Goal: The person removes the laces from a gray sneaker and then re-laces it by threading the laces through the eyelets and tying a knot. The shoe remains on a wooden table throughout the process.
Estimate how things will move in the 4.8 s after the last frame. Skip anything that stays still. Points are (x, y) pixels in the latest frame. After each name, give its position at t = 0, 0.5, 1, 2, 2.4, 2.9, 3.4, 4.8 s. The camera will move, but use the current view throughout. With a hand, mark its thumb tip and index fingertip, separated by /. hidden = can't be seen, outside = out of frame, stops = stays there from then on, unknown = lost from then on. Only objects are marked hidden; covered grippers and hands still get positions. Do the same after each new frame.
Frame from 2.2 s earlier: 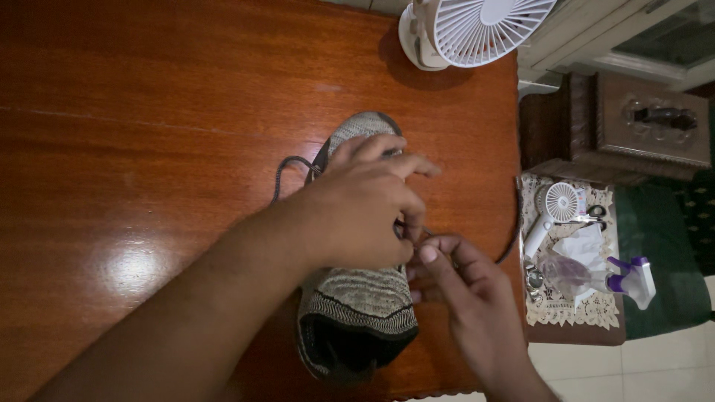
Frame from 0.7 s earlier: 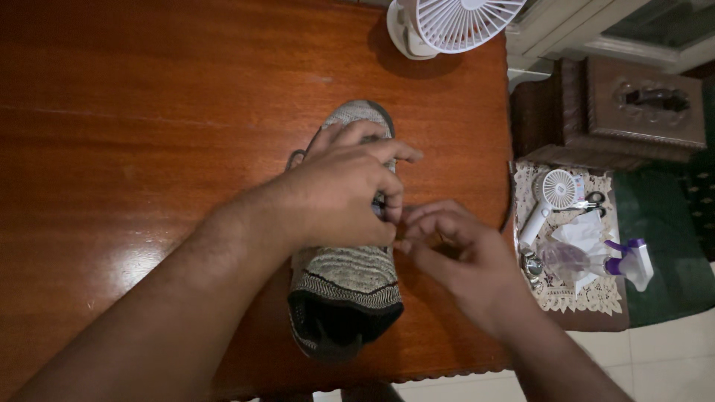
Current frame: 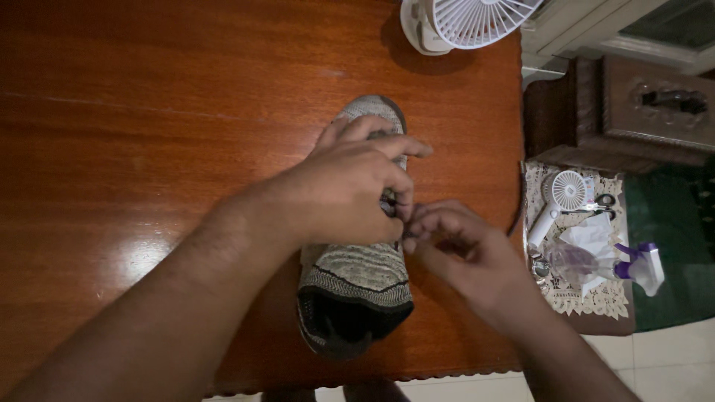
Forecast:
gray knit sneaker: (357, 255) (357, 254) (355, 255) (363, 221) (364, 224) (366, 232) (373, 255) (356, 242)
dark gray shoelace: (397, 210) (413, 224) (405, 217) (383, 212) (384, 213) (375, 203) (381, 220) (426, 343)
left hand: (395, 242)/(397, 229) (393, 243)/(394, 228) (386, 245)/(396, 221) (383, 251)/(379, 133) (385, 250)/(378, 132) (345, 242)/(315, 241) (345, 269)/(328, 246) (313, 238)/(311, 237)
right hand: (414, 248)/(410, 245) (460, 269)/(453, 269) (417, 261)/(413, 239) (507, 322)/(502, 309) (520, 350)/(513, 340) (457, 214)/(435, 249) (545, 172)/(522, 163) outside

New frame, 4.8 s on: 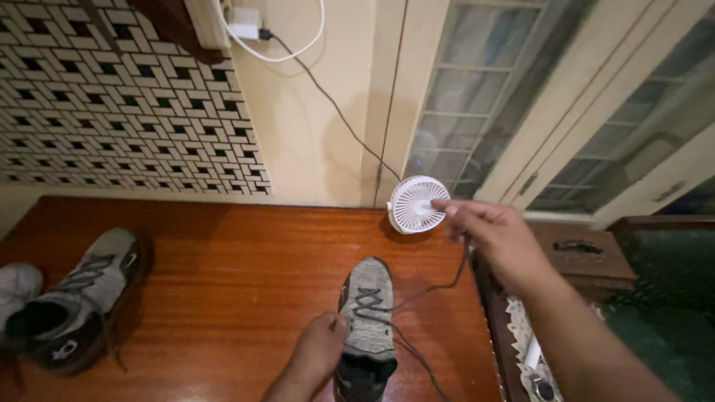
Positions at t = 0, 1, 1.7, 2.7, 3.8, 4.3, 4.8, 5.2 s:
gray knit sneaker: (368, 324) (364, 308) (354, 302) (357, 303) (359, 305) (360, 314) (359, 301) (353, 310)
dark gray shoelace: (380, 309) (367, 290) (362, 292) (355, 288) (356, 287) (359, 293) (364, 294) (357, 298)
left hand: (343, 321)/(342, 324) (348, 308)/(348, 304) (345, 305)/(345, 302) (347, 304)/(346, 303) (348, 301)/(346, 307) (344, 311)/(348, 307) (346, 309)/(345, 305) (340, 307)/(338, 307)
right hand: (453, 213)/(437, 210) (379, 298)/(373, 293) (369, 301)/(364, 297) (356, 302)/(356, 300) (357, 302)/(354, 306) (354, 311)/(353, 311) (414, 276)/(413, 264) (349, 312)/(345, 303)

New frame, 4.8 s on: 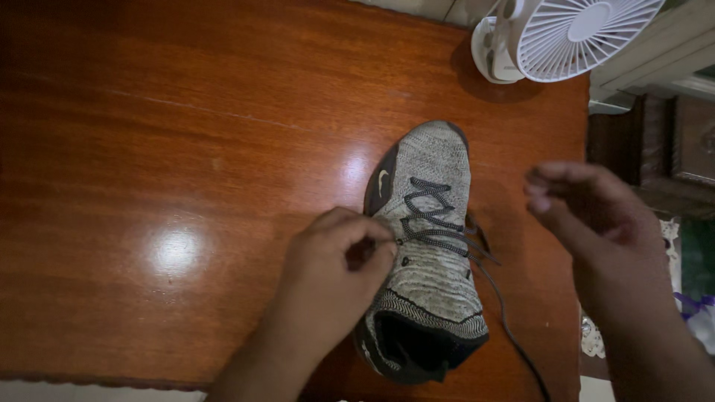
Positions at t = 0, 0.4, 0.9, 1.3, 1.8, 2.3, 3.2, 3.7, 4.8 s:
gray knit sneaker: (426, 248) (411, 265) (399, 254) (399, 249) (420, 248) (420, 269) (424, 249) (422, 250) (418, 245)
dark gray shoelace: (432, 227) (418, 233) (419, 234) (413, 236) (423, 230) (421, 231) (427, 228) stops
left hand: (391, 248)/(390, 239) (381, 243)/(376, 239) (374, 246)/(367, 245) (305, 262)/(307, 270) (263, 280)/(264, 244) (385, 248)/(377, 243) (304, 273)/(295, 256) (380, 255)/(359, 259) (338, 261)/(350, 262)
right hand: (538, 207)/(539, 181) (398, 258)/(392, 237) (402, 259)/(400, 237) (404, 257)/(404, 239) (474, 209)/(462, 178) (403, 257)/(399, 243) (515, 187)/(507, 153) (440, 299)/(453, 183) (513, 269)/(480, 295)

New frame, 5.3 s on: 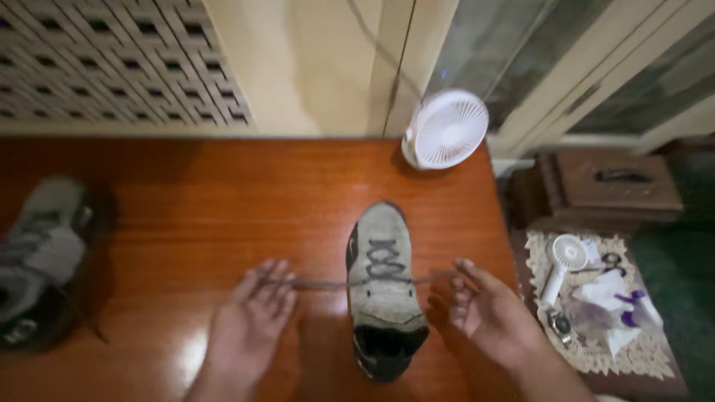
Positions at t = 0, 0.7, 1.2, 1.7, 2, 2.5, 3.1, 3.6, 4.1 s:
dark gray shoelace: (384, 271) (387, 281) (384, 272) (382, 271) (385, 272) (391, 270) (395, 257) (386, 251) (384, 253)
left hand: (252, 275)/(268, 269) (203, 265)/(190, 244) (276, 284)/(293, 299) (222, 232)/(241, 226) (273, 190)/(287, 185) (376, 245)/(377, 241) (397, 279)/(395, 273) (384, 260)/(383, 258) (379, 263)/(380, 261)
right hand: (470, 268)/(462, 267) (592, 233)/(608, 222) (467, 287)/(459, 277) (418, 299)/(417, 296) (408, 294)/(417, 297) (418, 292)/(422, 303) (425, 292)/(420, 293) (424, 288)/(421, 285) (428, 286)/(426, 292)

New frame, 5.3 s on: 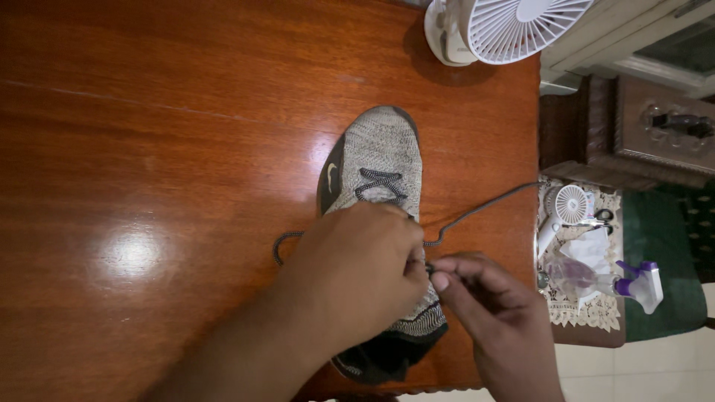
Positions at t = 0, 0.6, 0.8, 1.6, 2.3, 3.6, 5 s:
gray knit sneaker: (378, 223) (381, 214) (386, 216) (389, 212) (384, 243) (382, 242) (384, 254)
dark gray shoelace: (425, 243) (419, 258) (428, 262) (420, 263) (388, 235) (375, 227) (455, 319)
left hand: (416, 260)/(399, 266) (419, 277)/(411, 268) (428, 282)/(428, 269) (419, 281)/(413, 276) (365, 161)/(364, 157) (362, 157)/(356, 153) (358, 259)/(344, 251)
right hand: (442, 284)/(437, 268) (446, 284)/(435, 276) (451, 285)/(438, 278) (492, 304)/(480, 300) (455, 297)/(450, 291) (497, 365)/(497, 359) outside

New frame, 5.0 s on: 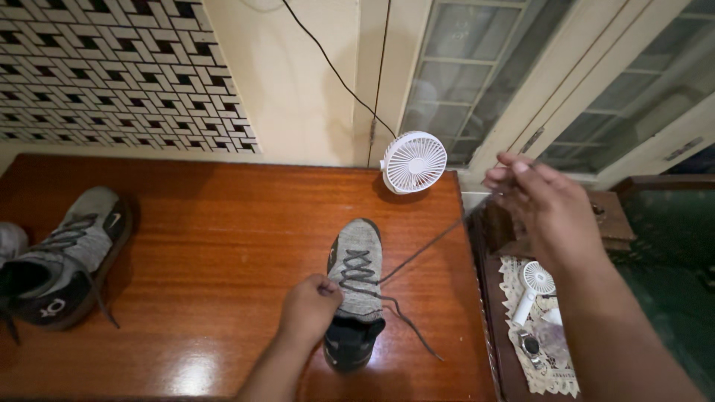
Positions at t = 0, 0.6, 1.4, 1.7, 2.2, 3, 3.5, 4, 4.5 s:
gray knit sneaker: (356, 290) (355, 286) (346, 272) (343, 269) (346, 267) (348, 270) (344, 268) (346, 268) (355, 270)
dark gray shoelace: (361, 279) (356, 272) (348, 265) (345, 263) (348, 263) (349, 270) (348, 272) (353, 281) (357, 270)
left hand: (341, 292)/(334, 291) (334, 284)/(332, 287) (336, 286)/(331, 280) (334, 284)/(331, 277) (337, 285)/(335, 276) (330, 286)/(333, 286) (328, 280)/(332, 283) (305, 292)/(305, 300) (328, 284)/(328, 286)
right hand: (522, 168)/(502, 160) (411, 223)/(400, 216) (352, 278)/(346, 264) (351, 277)/(346, 263) (353, 281)/(348, 265) (347, 281)/(339, 262) (341, 285)/(340, 280) (347, 282)/(344, 275) (403, 253)/(398, 242)

